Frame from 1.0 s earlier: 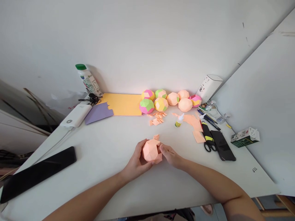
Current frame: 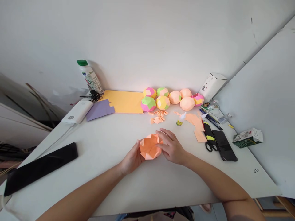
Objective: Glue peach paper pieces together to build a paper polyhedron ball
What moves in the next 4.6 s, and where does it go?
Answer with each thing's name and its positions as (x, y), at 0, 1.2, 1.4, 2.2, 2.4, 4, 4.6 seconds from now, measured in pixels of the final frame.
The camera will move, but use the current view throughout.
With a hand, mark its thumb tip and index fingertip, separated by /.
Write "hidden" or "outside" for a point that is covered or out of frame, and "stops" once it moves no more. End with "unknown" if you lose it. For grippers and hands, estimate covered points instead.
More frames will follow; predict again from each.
glue bottle with yellow label: (180, 120) (180, 120) (180, 120) (180, 120) (180, 120) (172, 145) (173, 148)
left hand: (140, 138)/(155, 138) (147, 143)/(153, 136) (146, 143)/(152, 136) (151, 155)/(157, 143) (148, 150)/(157, 142) unknown
right hand: (162, 146)/(156, 147) (159, 152)/(154, 144) (160, 147)/(158, 147) (157, 153)/(159, 157) (166, 142)/(165, 146) (174, 149)/(164, 140) (174, 150)/(164, 143)

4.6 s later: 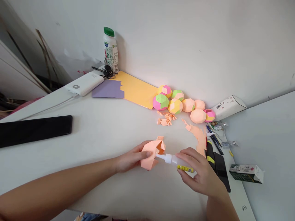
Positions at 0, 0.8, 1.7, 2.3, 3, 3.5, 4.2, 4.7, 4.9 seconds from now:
partly built peach paper ball: (151, 154) (152, 153) (152, 153) (152, 152) (152, 152) (152, 152) (152, 152) (145, 132) (148, 138)
glue bottle with yellow label: (179, 163) (179, 162) (180, 162) (180, 163) (181, 159) (180, 160) (181, 156) (178, 142) (169, 144)
left hand: (153, 152)/(160, 145) (154, 151)/(160, 145) (154, 152)/(161, 146) (154, 151)/(160, 145) (154, 152)/(161, 145) (154, 152)/(161, 145) (154, 152)/(161, 145) (142, 128)/(151, 130) (145, 133)/(155, 138)
right hand: (181, 168)/(175, 156) (181, 167)/(174, 155) (182, 167)/(176, 155) (182, 167)/(175, 157) (182, 165)/(177, 153) (181, 165)/(176, 152) (182, 162)/(181, 147) (177, 141)/(173, 139) (168, 145)/(165, 141)

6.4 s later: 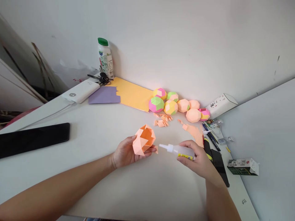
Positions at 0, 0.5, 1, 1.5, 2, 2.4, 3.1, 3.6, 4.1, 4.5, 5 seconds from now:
partly built peach paper ball: (144, 140) (144, 142) (144, 144) (145, 146) (146, 148) (146, 148) (147, 149) (147, 149) (146, 148) (145, 148) (143, 147)
glue bottle with yellow label: (181, 152) (181, 155) (182, 154) (183, 156) (183, 157) (184, 157) (184, 157) (184, 157) (185, 158) (185, 157) (190, 155)
small folded peach paper piece: (155, 150) (156, 154) (156, 155) (157, 157) (159, 159) (159, 159) (159, 160) (158, 160) stops
left hand: (139, 135)/(153, 142) (138, 136)/(153, 144) (138, 138)/(154, 146) (139, 140)/(155, 147) (141, 142)/(156, 151) (141, 142)/(156, 150) (142, 143)/(156, 151) (142, 143)/(156, 152) (141, 143)/(156, 151) (141, 142)/(156, 150) (137, 141)/(154, 147)
right hand: (178, 157)/(179, 147) (176, 160)/(178, 151) (175, 159)/(181, 150) (176, 162)/(181, 154) (175, 164)/(181, 156) (175, 164)/(180, 156) (176, 162)/(180, 156) (176, 163)/(180, 156) (177, 164)/(181, 157) (177, 161)/(181, 155) (186, 157)/(184, 152)

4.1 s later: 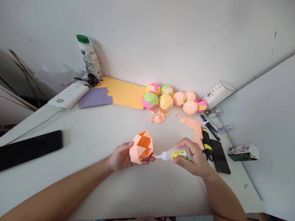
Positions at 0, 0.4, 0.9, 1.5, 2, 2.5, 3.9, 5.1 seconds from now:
partly built peach paper ball: (142, 147) (140, 146) (138, 145) (135, 147) (144, 147) (143, 148) (147, 153) (147, 151)
glue bottle with yellow label: (176, 154) (176, 153) (181, 151) (169, 132) stops
small folded peach paper piece: (154, 157) (154, 156) (153, 157) (150, 161) (154, 148) hidden (157, 157) (157, 156)
left hand: (135, 142)/(152, 148) (135, 141)/(152, 147) (131, 140)/(150, 144) (127, 140)/(149, 146) (139, 145)/(154, 144) (137, 145)/(153, 143) (143, 152)/(150, 140) (143, 151)/(148, 139)
right hand: (173, 159)/(177, 152) (173, 157)/(177, 150) (182, 151)/(180, 146) (170, 135)/(170, 128) (165, 147)/(162, 149) (156, 146)/(158, 146) (158, 156)/(160, 158) (159, 155)/(163, 158)

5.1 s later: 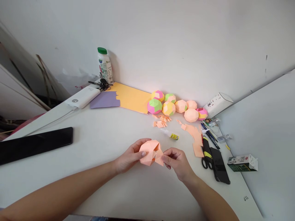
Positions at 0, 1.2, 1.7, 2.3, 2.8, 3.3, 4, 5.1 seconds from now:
partly built peach paper ball: (150, 152) (151, 154) (151, 154) (152, 154) (152, 154) (154, 153) (153, 155) (158, 133)
left hand: (147, 151)/(152, 141) (149, 152)/(153, 144) (149, 152)/(154, 144) (150, 154)/(154, 144) (150, 158)/(153, 143) (149, 157)/(152, 140) (150, 145)/(162, 149) (151, 162)/(151, 137)
right hand: (161, 156)/(165, 160) (159, 157)/(162, 161) (159, 156)/(162, 160) (157, 158)/(158, 160) (158, 157)/(162, 162) (161, 157)/(163, 162) (155, 165)/(157, 160) unknown

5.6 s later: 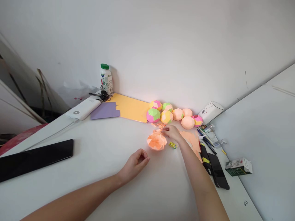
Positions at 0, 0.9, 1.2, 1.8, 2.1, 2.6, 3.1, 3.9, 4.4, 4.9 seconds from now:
glue bottle with yellow label: (172, 144) (172, 144) (172, 144) (172, 144) (172, 143) (184, 138) (190, 144) (171, 152) (168, 152) (169, 151)
small folded peach paper piece: hidden (167, 127) (175, 133) (152, 165) (153, 166) (152, 166) (151, 167) (153, 168) (152, 166) (151, 164)
left hand: (151, 157)/(146, 160) (151, 162)/(147, 167) (152, 163)/(152, 168) (154, 166)/(155, 171) (154, 166)/(153, 172) (153, 164)/(153, 173) (152, 164)/(150, 174) (154, 167)/(155, 175) (153, 165)/(156, 172) (151, 162)/(153, 170)
right hand: (162, 131)/(164, 131) (170, 127)/(171, 130) (177, 137)/(176, 141) (169, 153)/(167, 155) (172, 146)/(171, 139) (186, 141)/(187, 137) (195, 142)/(192, 142) (175, 151)/(172, 151) (172, 155)/(170, 151) (174, 158)/(172, 151)

